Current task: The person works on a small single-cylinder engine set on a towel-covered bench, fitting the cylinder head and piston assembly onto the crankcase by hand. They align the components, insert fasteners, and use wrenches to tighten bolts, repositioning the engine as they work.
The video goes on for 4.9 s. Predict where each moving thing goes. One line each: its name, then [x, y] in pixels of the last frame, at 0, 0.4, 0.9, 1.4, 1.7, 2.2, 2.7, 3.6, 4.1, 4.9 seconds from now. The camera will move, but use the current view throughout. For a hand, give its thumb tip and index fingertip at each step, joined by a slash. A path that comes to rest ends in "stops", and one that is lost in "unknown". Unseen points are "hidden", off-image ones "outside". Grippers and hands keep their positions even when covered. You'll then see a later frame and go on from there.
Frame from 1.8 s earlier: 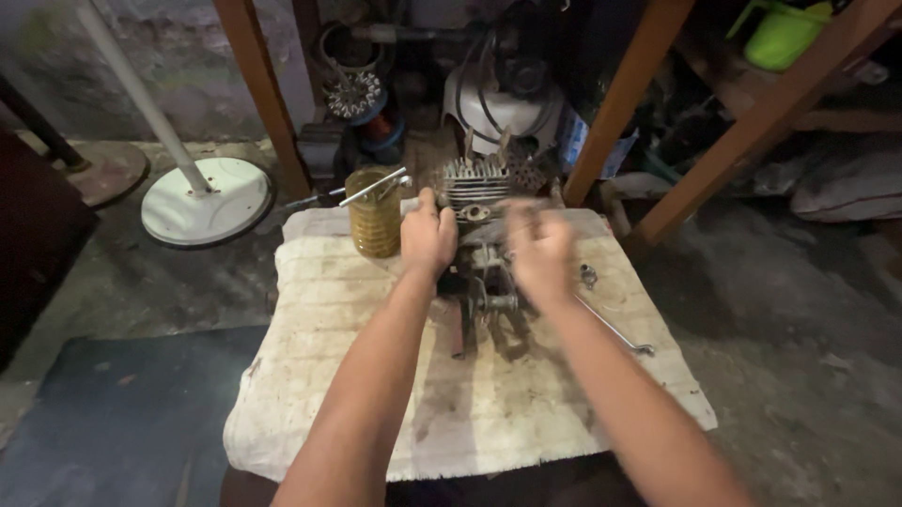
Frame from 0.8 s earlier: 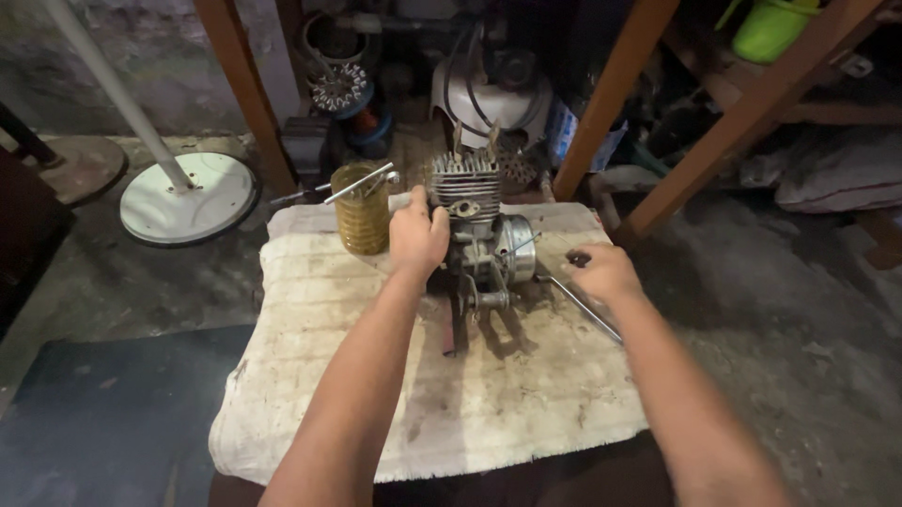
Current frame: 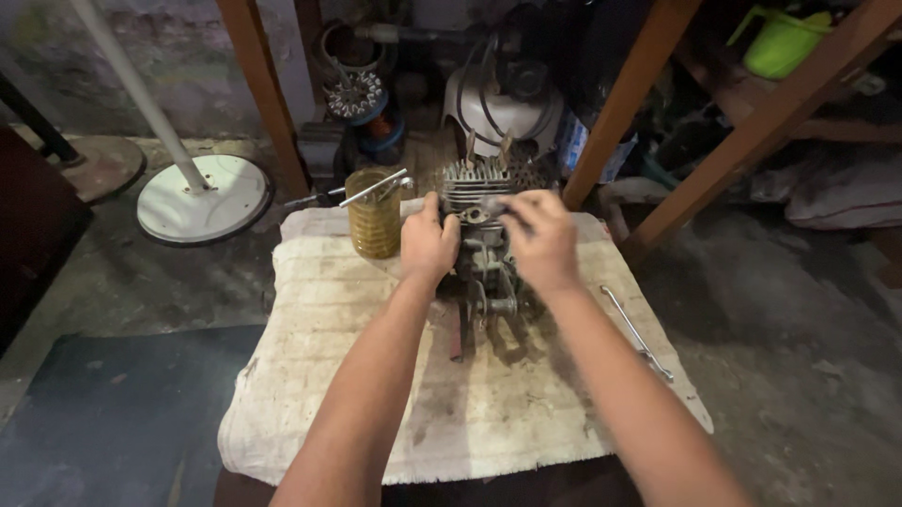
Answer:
small metal intake flange: [492, 207] [472, 217] [471, 218] [472, 219] [472, 215] [468, 215] [472, 214] stops
left hand: [452, 214]/[439, 202] [453, 216]/[439, 202] [457, 216]/[443, 208] [458, 218]/[448, 216] [458, 218]/[446, 210] [460, 216]/[447, 209] [461, 218]/[448, 207] [461, 212]/[458, 212] stops
right hand: [503, 219]/[501, 204] [483, 237]/[471, 224] [481, 245]/[471, 230] [479, 236]/[477, 224] [478, 225]/[479, 215] [474, 221]/[477, 208] [492, 220]/[490, 201] [497, 218]/[515, 181] [495, 220]/[514, 181] [493, 221]/[505, 188]

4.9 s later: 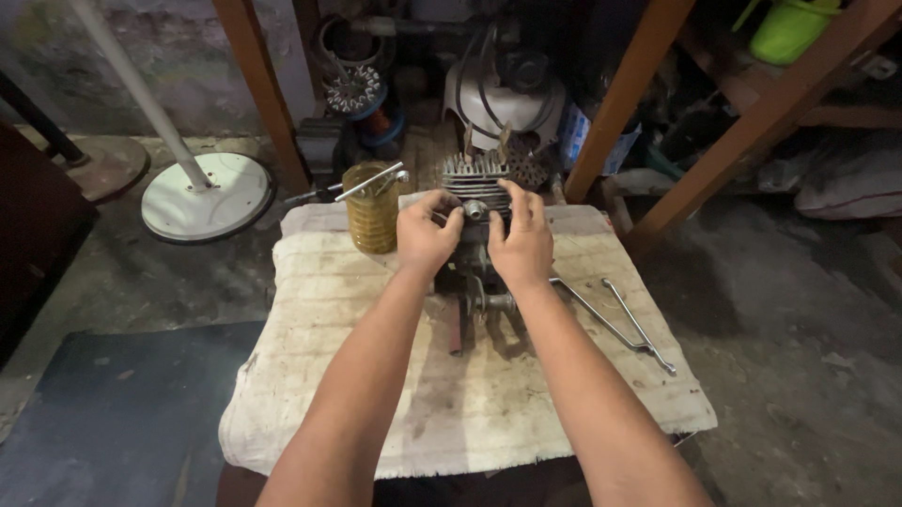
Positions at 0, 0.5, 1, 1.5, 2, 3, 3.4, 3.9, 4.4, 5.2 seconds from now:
right hand: [494, 214]/[505, 181] [492, 213]/[503, 178] [573, 235]/[570, 221] [580, 285]/[588, 278] [586, 274]/[589, 266] [486, 207]/[486, 197] [487, 211]/[485, 197] [490, 214]/[493, 202] [492, 212]/[498, 206] [488, 209]/[489, 199]

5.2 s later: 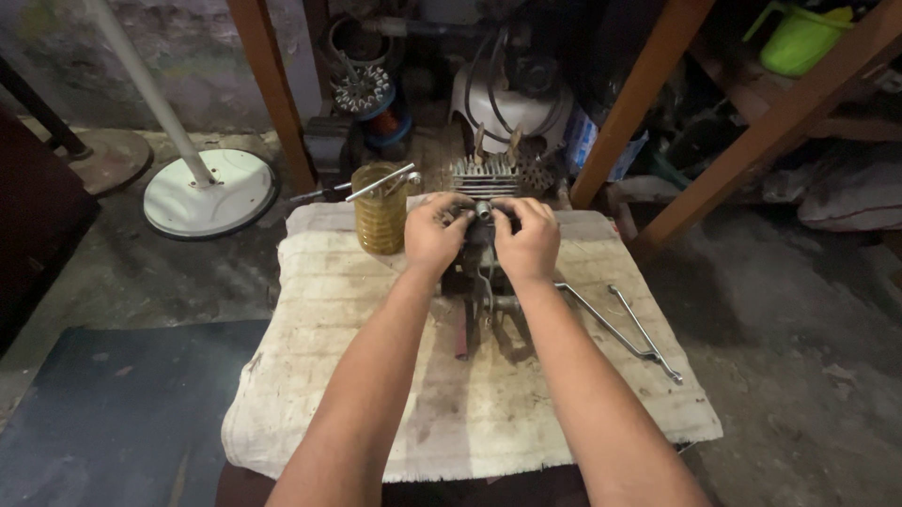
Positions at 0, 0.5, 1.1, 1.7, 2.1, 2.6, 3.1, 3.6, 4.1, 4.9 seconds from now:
left hand: [471, 214]/[468, 201] [472, 214]/[471, 198] [493, 222]/[481, 198] [490, 223]/[481, 200] stops
right hand: [495, 212]/[497, 203] [497, 213]/[496, 204] [499, 215]/[496, 199] [502, 220]/[505, 206] [513, 226]/[505, 213] [513, 226]/[503, 208] [498, 213]/[500, 203] [499, 213]/[500, 203] [499, 213]/[502, 204] [596, 238]/[604, 231]

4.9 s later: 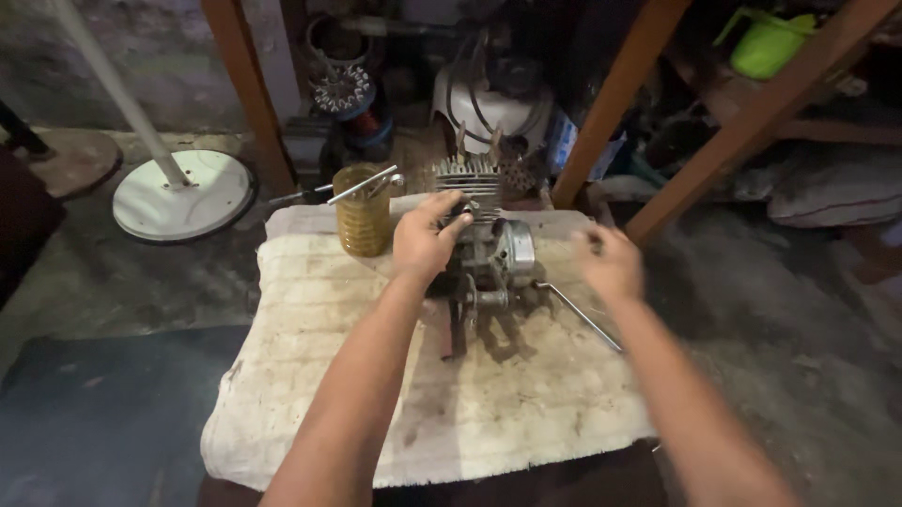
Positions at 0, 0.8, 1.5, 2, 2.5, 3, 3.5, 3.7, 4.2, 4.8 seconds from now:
chrome ring wrench: hidden [606, 289] [543, 192] [539, 191] [540, 189] [530, 172] [520, 253] [475, 264] [542, 190] [519, 158]
left hand: [469, 219]/[458, 192] [476, 212]/[431, 174] [474, 220]/[438, 188] [476, 221]/[452, 197] [476, 220]/[457, 203] [477, 219]/[454, 197] [477, 221]/[450, 195] [465, 201]/[454, 194] [466, 207]/[454, 201] [471, 209]/[455, 199]
right hand: [577, 237]/[585, 230] [595, 289]/[599, 283] [490, 194]/[493, 194] [487, 199]/[503, 201] [488, 202]/[490, 201] [484, 196]/[492, 187] [479, 208]/[483, 227] [474, 204]/[468, 225] [492, 200]/[498, 202] [480, 202]/[484, 190]

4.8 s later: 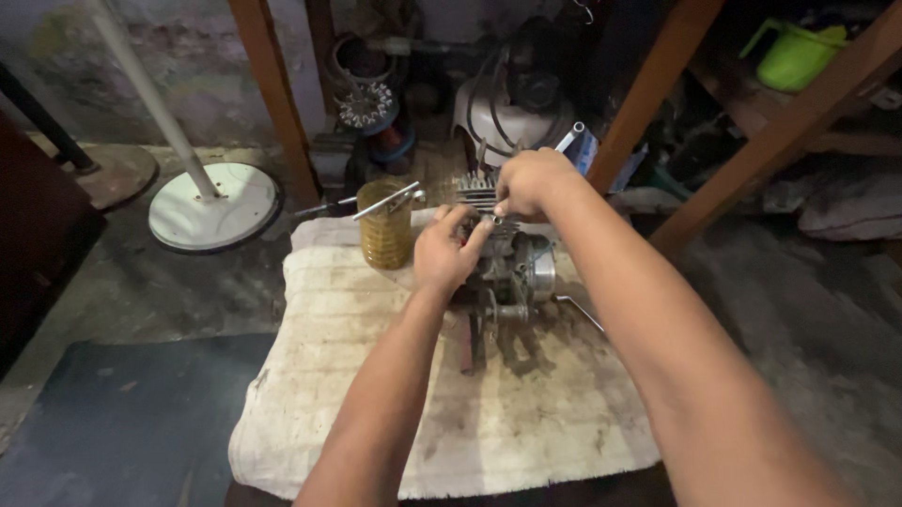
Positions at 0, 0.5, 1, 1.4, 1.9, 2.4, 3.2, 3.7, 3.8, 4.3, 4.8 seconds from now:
chrome ring wrench: [540, 173] [509, 283] [548, 304] [541, 308] [569, 227] [557, 202] [558, 208] [536, 273] [516, 286] [582, 234] [561, 215]
left hand: [491, 223]/[475, 213] [482, 240]/[470, 204] [492, 256]/[470, 229] [503, 269]/[476, 180] [467, 228]/[472, 176] [493, 220]/[474, 172] [493, 257]/[476, 175] [489, 248]/[470, 173] [487, 246]/[473, 172] [471, 227]/[472, 175] [494, 252]/[476, 175]
right hand: [500, 216]/[504, 204] [490, 230]/[500, 241] [500, 281]/[502, 279] [487, 290]/[495, 291] [513, 228]/[517, 230] [501, 230]/[507, 223] [503, 234]/[515, 222] [496, 226]/[502, 243] [494, 224]/[494, 245] [524, 224]/[530, 229] [510, 228]/[516, 221]

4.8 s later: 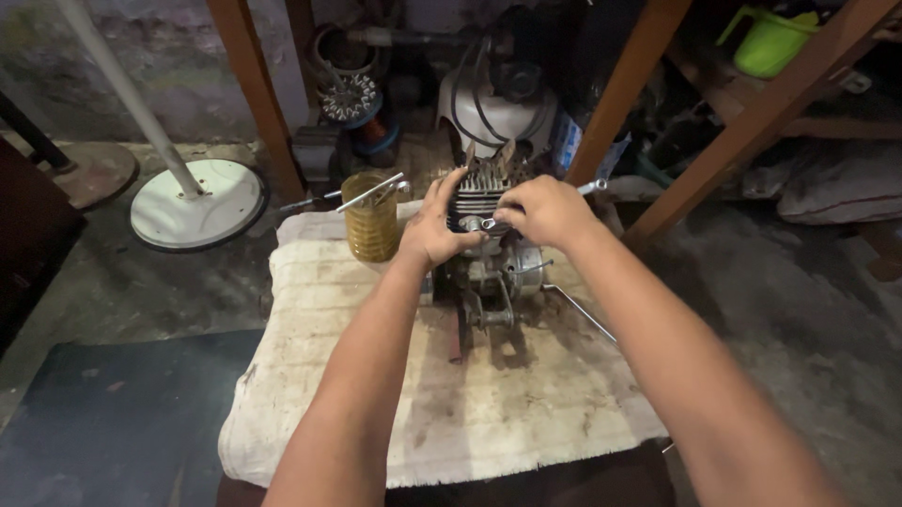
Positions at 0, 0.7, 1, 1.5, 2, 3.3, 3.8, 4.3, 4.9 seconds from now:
chrome ring wrench: [545, 204] [520, 266] [471, 280] [544, 240] [612, 223] [541, 204] [506, 272] [561, 206] [537, 182]
left hand: [481, 242]/[461, 166] [480, 237]/[460, 163] [478, 206]/[457, 164] [483, 217]/[460, 162] [486, 226]/[460, 166] [476, 241]/[459, 165] [468, 239]/[456, 163] [486, 240]/[459, 162] [481, 242]/[460, 164]
right hand: [496, 218]/[502, 211] [492, 220]/[493, 238] [481, 220]/[470, 240] [529, 224]/[514, 215] [622, 207]/[625, 196] [506, 207]/[521, 209] [491, 233]/[492, 259] [522, 210]/[527, 212] [492, 211]/[504, 203]

